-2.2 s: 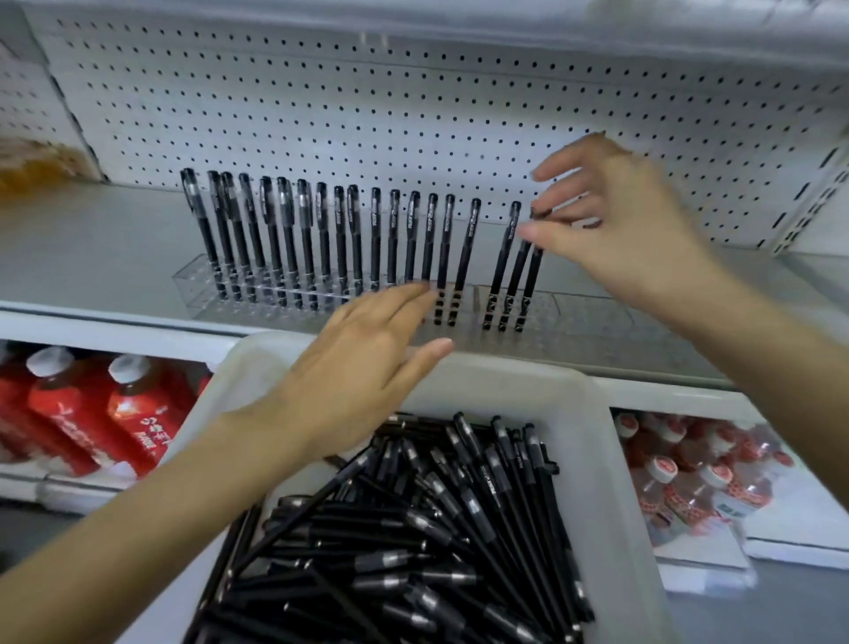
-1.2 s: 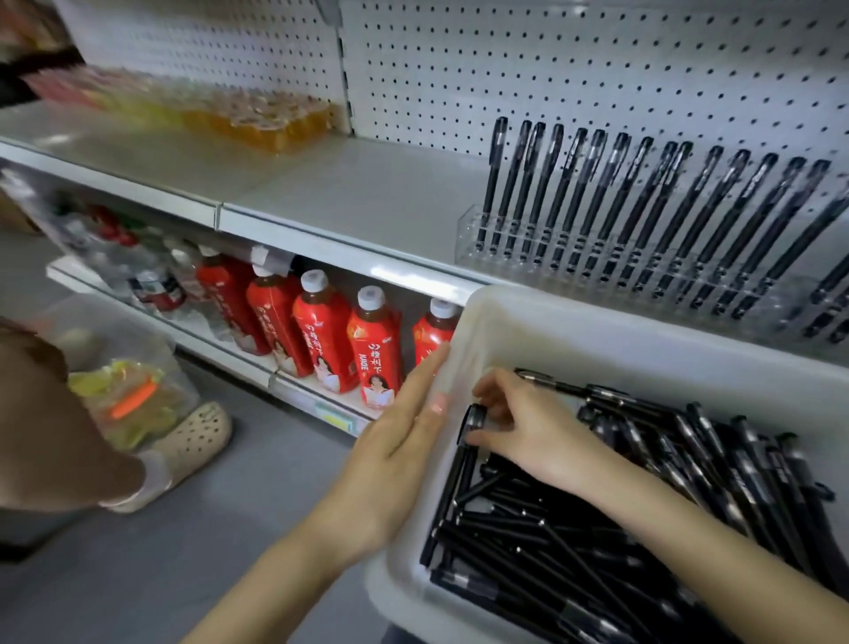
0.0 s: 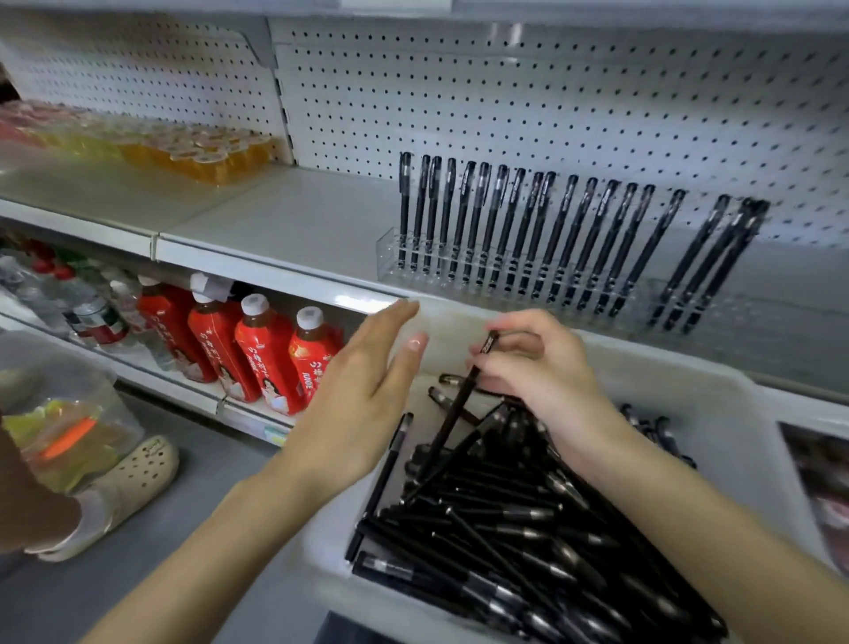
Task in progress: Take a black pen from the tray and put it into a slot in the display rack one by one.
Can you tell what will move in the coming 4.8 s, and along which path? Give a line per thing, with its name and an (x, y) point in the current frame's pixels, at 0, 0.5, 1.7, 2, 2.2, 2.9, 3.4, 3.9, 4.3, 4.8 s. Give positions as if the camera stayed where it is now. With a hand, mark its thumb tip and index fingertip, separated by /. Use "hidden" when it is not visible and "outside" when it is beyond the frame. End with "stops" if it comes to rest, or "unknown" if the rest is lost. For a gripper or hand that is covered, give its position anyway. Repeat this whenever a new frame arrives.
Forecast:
black pen: (458, 405) (817, 247) (750, 267) stops
black pen: hidden hidden hidden hidden hidden (463, 412) (453, 403) (484, 341) (692, 314) outside
white plastic tray: (557, 498) (557, 498) (557, 498) (557, 498) (557, 498) (557, 498) (548, 497) (528, 471) stops
left hand: (424, 333)/(425, 287) (759, 314)/(741, 252) (736, 326)/(724, 272) (712, 322)/(695, 270) (635, 310)/(617, 252) (389, 378)/(390, 327) (377, 370)/(381, 328) (487, 351)/(496, 299) (683, 345)/(702, 350) (754, 352)/(715, 330)
right hand: (470, 357)/(481, 323) outside (768, 226)/(790, 158) (773, 236)/(810, 168) (761, 216)/(799, 141) (443, 394)/(452, 386) (426, 384)/(421, 376) (488, 292)/(474, 259) (713, 274)/(719, 214) outside

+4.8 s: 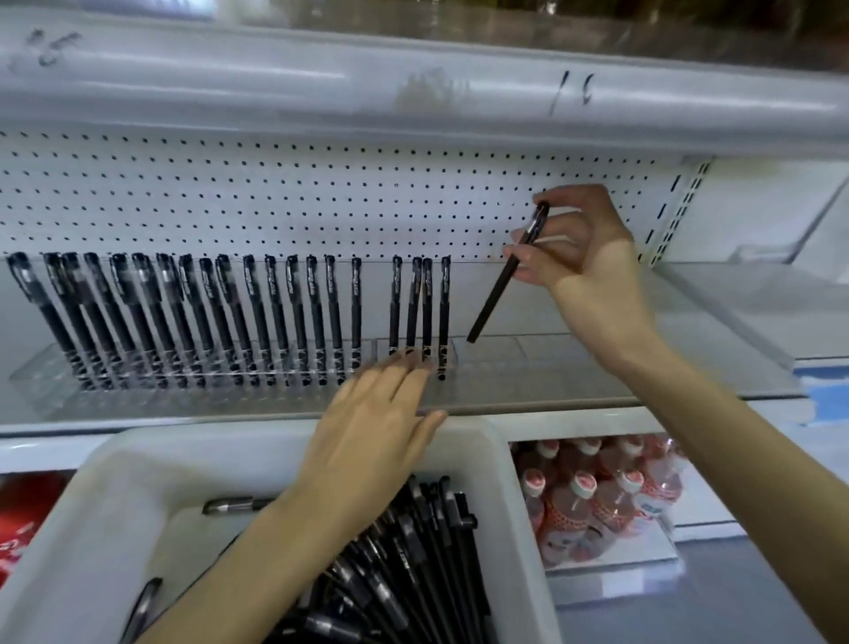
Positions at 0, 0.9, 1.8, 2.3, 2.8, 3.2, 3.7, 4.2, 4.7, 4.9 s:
black pen: (507, 272) (463, 313) stops
black pen: hidden hidden (147, 632) outside outside outside outside outside (329, 404) (500, 306)
white plastic tray: (292, 578) (292, 578) outside (314, 635) outside outside outside outside (283, 622) (283, 622)
left hand: (444, 409)/(426, 384) (387, 429)/(377, 360) outside outside outside outside outside outside (195, 408)/(216, 371) (401, 397)/(400, 341)
right hand: (516, 248)/(541, 201) (453, 289)/(472, 233) (170, 581)/(196, 526) (160, 579)/(183, 536) outside/(103, 625) outside/(123, 609) outside/(97, 633) outside/(57, 628) (324, 362)/(361, 319) (494, 273)/(536, 249)

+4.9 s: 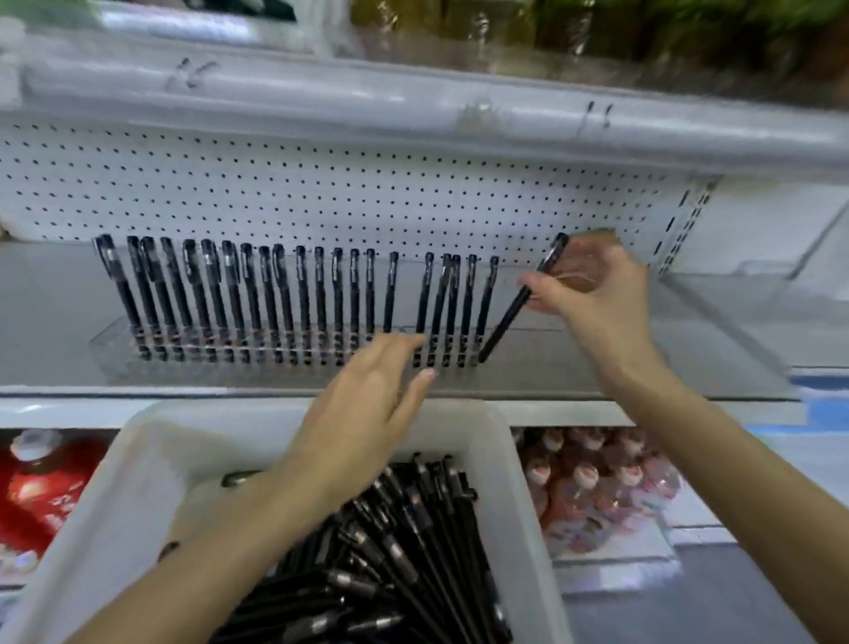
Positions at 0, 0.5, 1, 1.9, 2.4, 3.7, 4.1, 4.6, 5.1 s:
black pen: (523, 297) (523, 286) (503, 310) stops
black pen: hidden hidden hidden hidden hidden (461, 378) (572, 284) (533, 293) (522, 310)
left hand: (438, 367)/(434, 324) (461, 384)/(442, 358) (462, 384)/(446, 355) (169, 528)/(191, 436) (108, 545)/(132, 460) (381, 387)/(390, 327) (471, 378)/(462, 339) (455, 389)/(444, 361) (457, 384)/(449, 352)
right hand: (520, 268)/(558, 248) (514, 270)/(545, 250) (489, 303)/(510, 282) (295, 499)/(308, 463) (217, 603)/(236, 582) (452, 357)/(448, 287) (565, 270)/(598, 221) (520, 286)/(539, 236) (509, 321)/(519, 251)

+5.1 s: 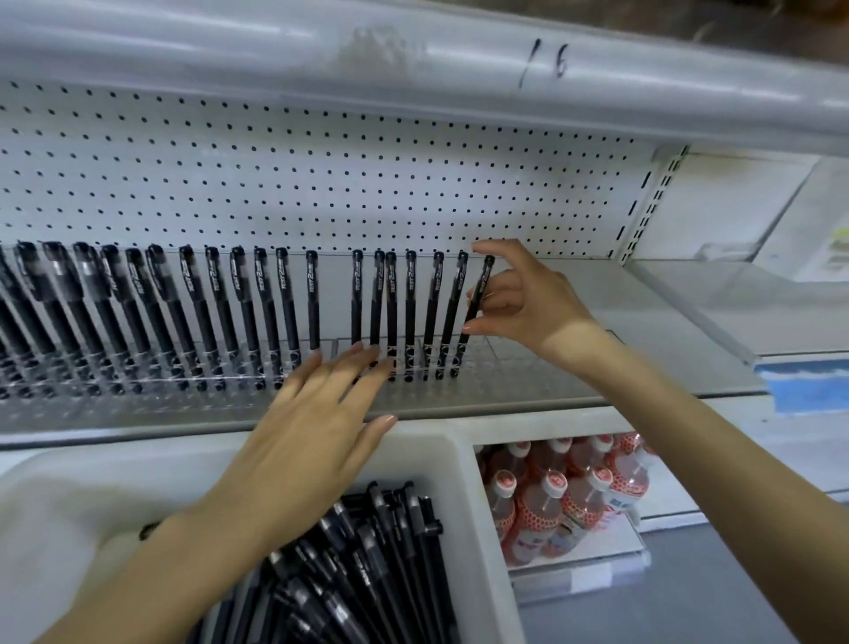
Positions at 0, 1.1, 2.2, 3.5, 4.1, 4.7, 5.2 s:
black pen: hidden hidden (391, 476) (486, 313) stops
white plastic tray: (239, 578) (239, 578) (239, 578) (239, 578) (239, 578) outside outside
left hand: (394, 413)/(389, 369) outside/(79, 513) (264, 521)/(279, 409) (446, 436)/(417, 374) outside outside outside/(58, 567)
right hand: (457, 329)/(467, 245) outside/(304, 612) (377, 427)/(384, 363) (479, 324)/(488, 271) outside/(321, 571) outside (309, 587)/(316, 558)

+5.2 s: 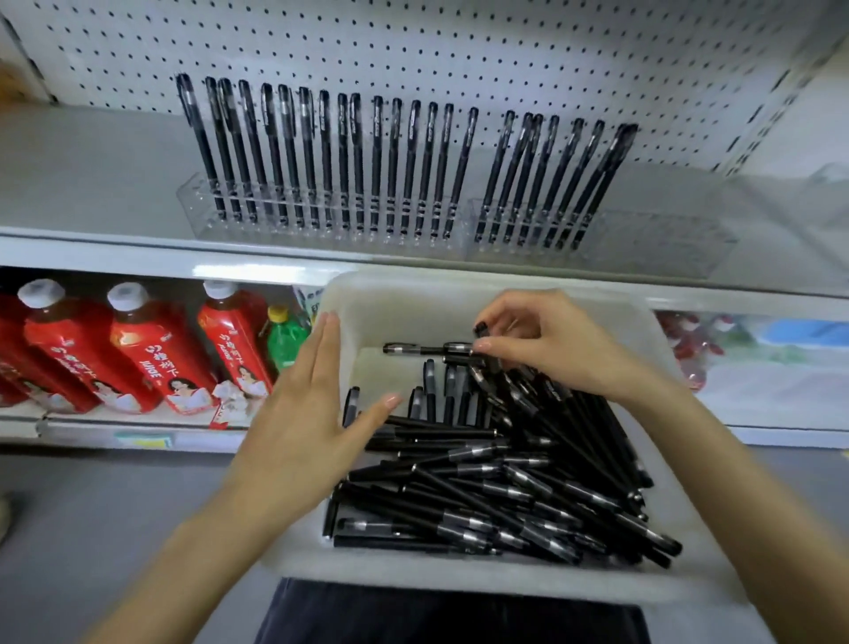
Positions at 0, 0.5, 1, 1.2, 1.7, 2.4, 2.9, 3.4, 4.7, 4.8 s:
black pen: (501, 381) (562, 393) (582, 369) (577, 351) (671, 210) (651, 156) (620, 187) stops
white plastic tray: (491, 438) (550, 456) (562, 453) (560, 447) (506, 412) (506, 412) (506, 412) (506, 412) (541, 436) (543, 434)
left hand: (397, 393)/(330, 295) (479, 386)/(427, 296) (486, 371)/(431, 287) (480, 359)/(429, 278) (571, 295)/(527, 212) (588, 264)/(552, 231) (594, 259)/(561, 213) (539, 230)/(519, 203) (422, 308)/(401, 285) (421, 309)/(399, 285)
right hand: (471, 346)/(472, 334) (547, 355)/(536, 330) (571, 327)/(567, 292) (575, 310)/(576, 279) (698, 169)/(727, 136) (666, 126)/(697, 98) (629, 170)/(642, 128) (586, 340)/(574, 328) (420, 404)/(431, 396) (417, 409)/(431, 401)

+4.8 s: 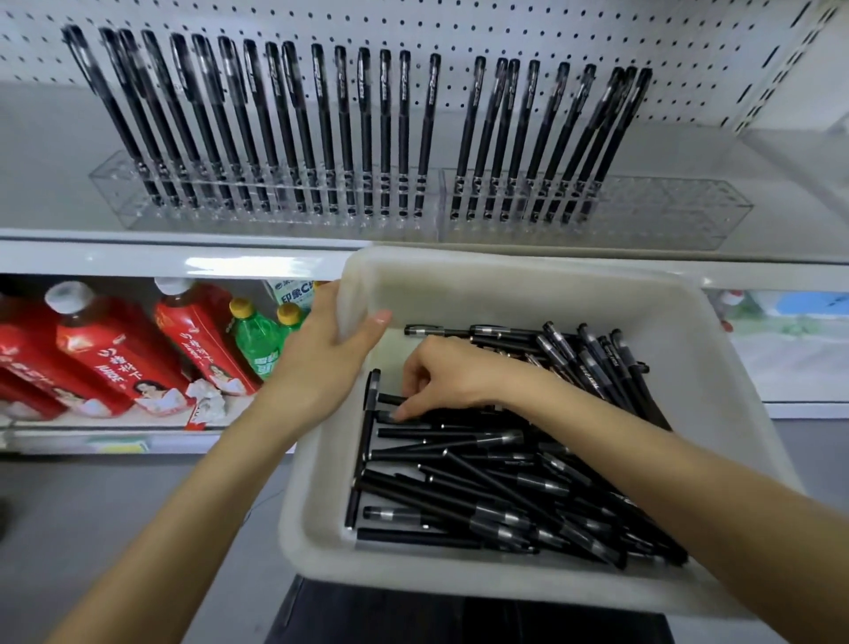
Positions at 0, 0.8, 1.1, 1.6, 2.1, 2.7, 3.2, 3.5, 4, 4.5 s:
black pen: hidden (481, 367) (510, 300) (728, 100) (673, 108) (632, 146) stops
black pen: hidden (462, 356) (501, 348) (502, 372) (502, 372) (502, 372) (502, 372) (448, 358) (446, 328) (577, 273)
white plastic tray: (531, 436) (523, 432) (511, 411) (511, 411) (511, 411) (511, 411) (511, 411) (521, 427) (529, 423) (509, 409)
left hand: (383, 303)/(360, 275) (381, 300)/(367, 278) (397, 280)/(348, 235) (593, 239)/(567, 193) (593, 247)/(548, 208) (619, 237)/(570, 175) (415, 277)/(383, 210) (378, 324)/(382, 319) (379, 332)/(390, 329) (471, 217)/(456, 185)
right hand: (388, 414)/(405, 403) (439, 341)/(419, 313) (492, 277)/(500, 259) (760, 54)/(786, 18) (691, 67)/(714, 29) (659, 126)/(684, 72) (494, 323)/(492, 309) (449, 366)/(462, 364) (447, 342)/(455, 345) (597, 274)/(600, 252)

